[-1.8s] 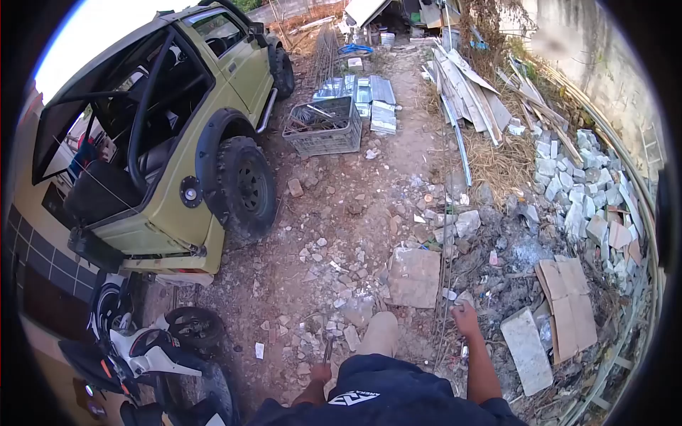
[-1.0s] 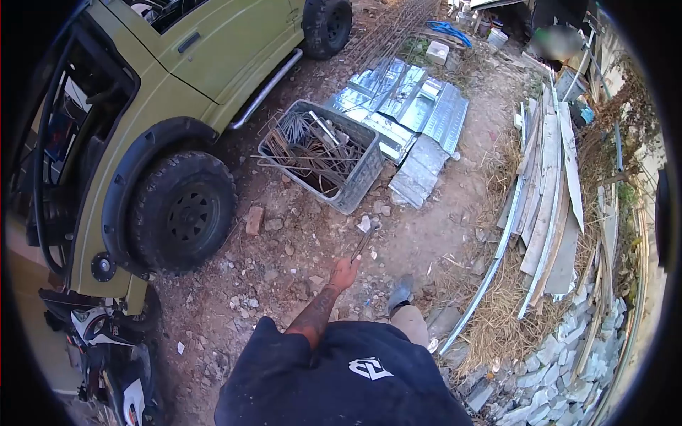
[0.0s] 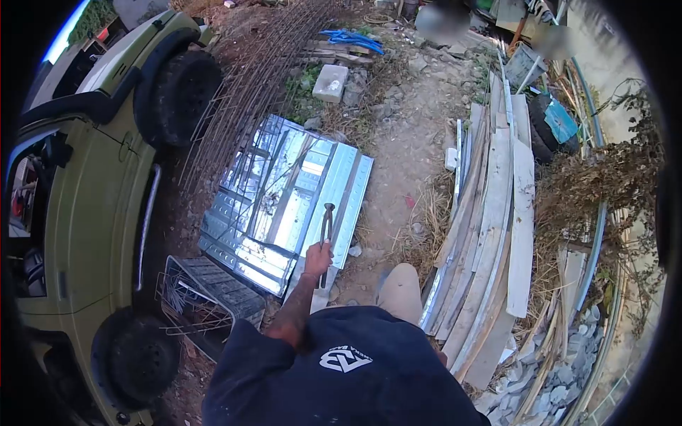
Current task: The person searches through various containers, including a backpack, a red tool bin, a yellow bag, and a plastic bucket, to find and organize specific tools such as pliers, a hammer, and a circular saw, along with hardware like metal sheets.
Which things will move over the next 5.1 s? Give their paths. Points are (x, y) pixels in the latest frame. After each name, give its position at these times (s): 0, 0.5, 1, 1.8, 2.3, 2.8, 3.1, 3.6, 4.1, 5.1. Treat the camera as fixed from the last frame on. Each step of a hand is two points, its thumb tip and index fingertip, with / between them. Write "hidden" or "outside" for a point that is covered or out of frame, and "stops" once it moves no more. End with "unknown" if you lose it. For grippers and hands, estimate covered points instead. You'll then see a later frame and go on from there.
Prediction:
long metal pincer pliers: (326, 232) (370, 133) (380, 76) (430, 29) (438, 15) (459, 5) outside outside (459, 3) outside
left hand: (328, 240)/(331, 251) (373, 136)/(372, 147) (385, 78)/(381, 85) (433, 29)/(428, 33) (441, 16)/(439, 19) (461, 6)/(460, 9) (456, 11)/(455, 12) outside (462, 3)/(462, 4) outside
right hand: (431, 350)/(433, 349) (493, 155)/(495, 157) (471, 78)/(473, 82) (493, 23)/(495, 26) (500, 57)/(500, 59) (506, 39)/(507, 42) (512, 24)/(511, 26) (494, 27)/(493, 29) (493, 23)/(493, 26) (454, 0)/(455, 2)

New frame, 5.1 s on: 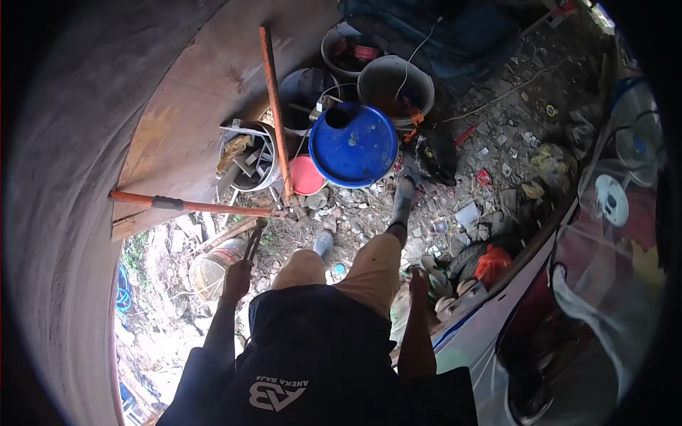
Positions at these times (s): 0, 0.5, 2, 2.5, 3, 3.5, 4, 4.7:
long metal pincer pliers: (254, 243) (318, 244) (316, 173) (313, 171) (305, 181) (387, 165) (501, 114) (539, 40)
left hand: (251, 264)/(254, 269) (323, 258)/(320, 267) (332, 173)/(325, 181) (331, 171)/(326, 177) (325, 190)/(315, 198) (390, 183)/(382, 191) (507, 125)/(496, 127) (546, 46)/(542, 46)
right hand: (412, 268)/(414, 267) (449, 236)/(451, 235) (284, 72)/(284, 65) (276, 67)/(280, 63) (421, 112)/(423, 109) (488, 224)/(489, 225) (512, 213)/(510, 215) (578, 125)/(575, 127)

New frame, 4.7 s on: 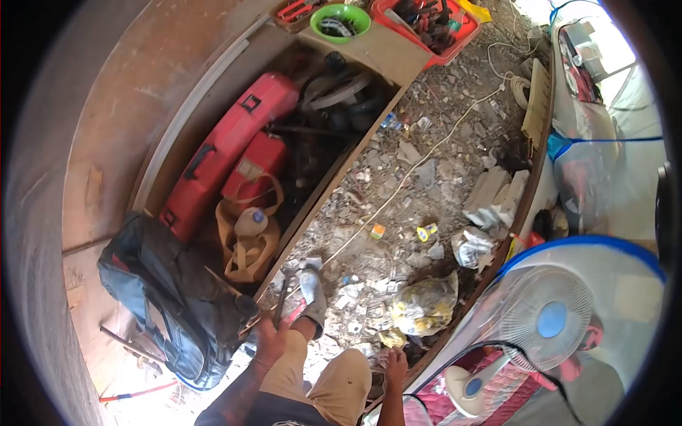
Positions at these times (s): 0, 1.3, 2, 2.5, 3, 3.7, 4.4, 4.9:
long metal pincer pliers: (281, 300) (336, 281) (312, 299) (229, 239) (230, 241) (232, 243) (214, 201) (209, 178)
tan tote bag: (249, 234) (249, 234) (235, 255) (214, 250) (242, 252) (230, 250) (249, 241) (245, 235)
clear plastic bottle with blue cap: (252, 222) (252, 222) (247, 252) (228, 241) (259, 247) (253, 233) (264, 230) (274, 228)
left hand: (288, 319)/(281, 321) (349, 285)/(350, 295) (323, 295)/(318, 302) (244, 243)/(231, 254) (243, 261)/(232, 261) (242, 259)/(233, 261) (230, 204)/(233, 208) (234, 189)/(232, 197)
right hand: (391, 352)/(390, 349) (262, 203)/(248, 184) (249, 251)/(233, 234) (258, 183)/(226, 180) (273, 169)/(234, 167) (261, 177)/(232, 170) (268, 217)/(280, 216) (265, 212)/(273, 203)

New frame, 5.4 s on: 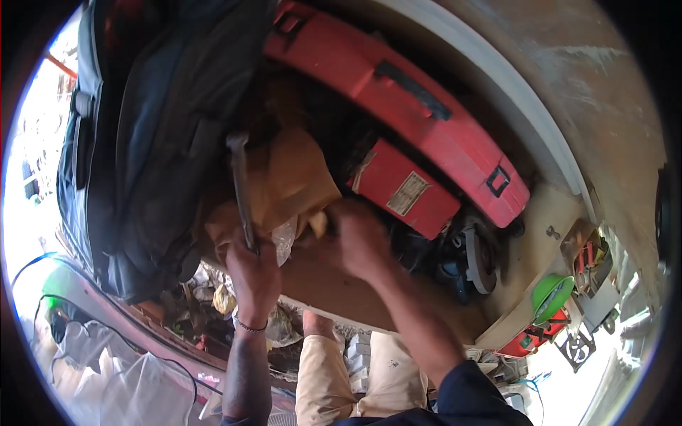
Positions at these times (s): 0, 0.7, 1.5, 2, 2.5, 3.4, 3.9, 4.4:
long metal pincer pliers: (242, 192) (288, 254) (287, 222) (335, 200) (407, 172) (469, 136) (431, 200) (429, 191)
tan tote bag: (279, 192) (308, 179) stops
clear plastic bottle with blue cap: (282, 240) (334, 180) stops
long red tool case with black handle: (405, 106) (412, 130) (427, 167) (440, 167) (464, 155) (471, 101) (470, 117) (480, 138)
left hand: (264, 239)/(263, 235) (316, 285)/(312, 290) (336, 231)/(328, 238) (372, 202)/(365, 189) (431, 169)/(421, 157) (481, 167)/(473, 166) (401, 220)/(405, 189) (395, 213)/(406, 181)
right hand: (314, 229)/(333, 195) (397, 143)/(410, 136) (438, 228)/(457, 214) (446, 227)/(463, 211) (476, 178)/(488, 166) (528, 132)/(535, 129) (524, 127)/(534, 122) (520, 162)/(547, 144)

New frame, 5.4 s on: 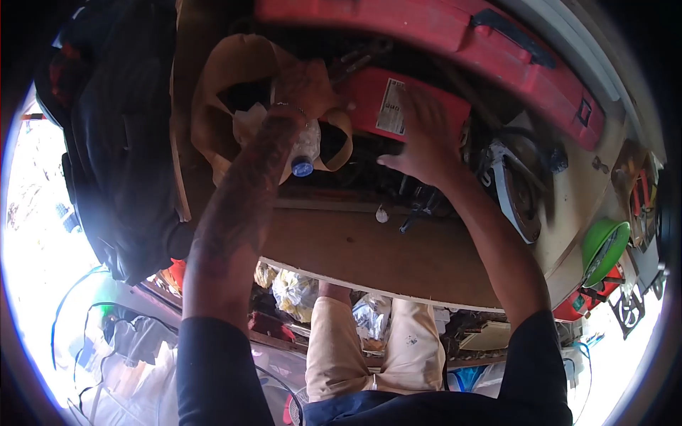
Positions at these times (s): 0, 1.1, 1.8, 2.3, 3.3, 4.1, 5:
long metal pincer pliers: (354, 61) (252, 115) (252, 115) (250, 118) (256, 121) stops
tan tote bag: (261, 101) (225, 145) (234, 140) (240, 131) (257, 129) (249, 131) (245, 134)
clear plastic bottle with blue cap: (303, 141) (251, 192) (250, 193) (261, 190) (262, 189) (265, 190) (266, 194)
small red welding machine: (403, 109) (430, 83) (399, 85) (357, 86) (372, 88) stops
blue and silver circular saw: (514, 190) (514, 190) (514, 190) (514, 190) (514, 190) (507, 196) (527, 183)
black power drill: (418, 197) (418, 197) (418, 197) (417, 183) (416, 157) (414, 167) (414, 167)
left hand: (346, 107)/(318, 77) (268, 154)/(238, 136) (267, 150)/(239, 137) (271, 151)/(239, 136) (279, 152)/(237, 146) (279, 152)/(235, 141) (274, 148)/(244, 144)
right hand: (395, 139)/(400, 93) (435, 140)/(463, 75) (386, 127)/(396, 58) (330, 106)/(339, 54) (419, 157)/(435, 165) (509, 213)/(526, 205) (553, 197)/(560, 195)

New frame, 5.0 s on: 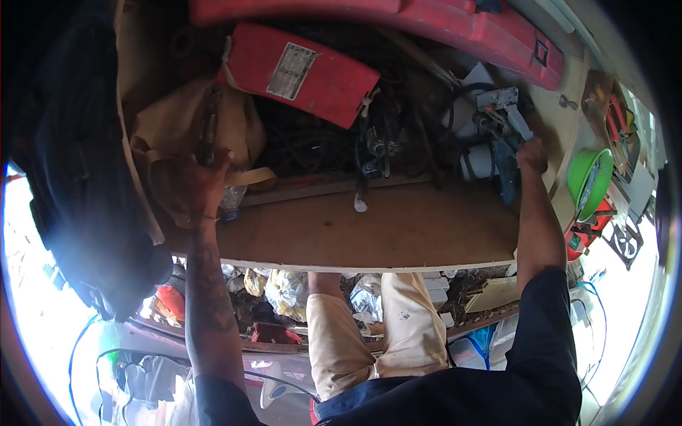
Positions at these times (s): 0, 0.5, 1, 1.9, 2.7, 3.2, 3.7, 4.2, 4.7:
long metal pincer pliers: (209, 128) (233, 136) (467, 259) (518, 309) (582, 272) (586, 251) (593, 252) (586, 238) (585, 237)
wooden-handled hammer: hidden hidden hidden (577, 223) (577, 223) (563, 237) (562, 247) hidden hidden
plastic bottle with green label and yellow cap: hidden hidden (572, 238) (572, 238) (572, 238) (572, 238) (572, 238) (576, 226) (569, 224)
left hand: (230, 150)/(200, 153) (255, 160)/(235, 144) (485, 235)/(472, 224) (522, 322)/(519, 315) (579, 223)/(587, 214) (560, 263)/(561, 254) (569, 216)/(577, 204) (594, 241)/(596, 225) (588, 237)/(590, 221)
right hand: (525, 142)/(531, 139) (446, 216)/(458, 209) (465, 220)/(468, 219) (500, 341)/(507, 320) (577, 274)/(576, 273) (580, 256)/(579, 256) (588, 254)/(586, 252) (582, 244)/(580, 247) (581, 243)/(579, 245)

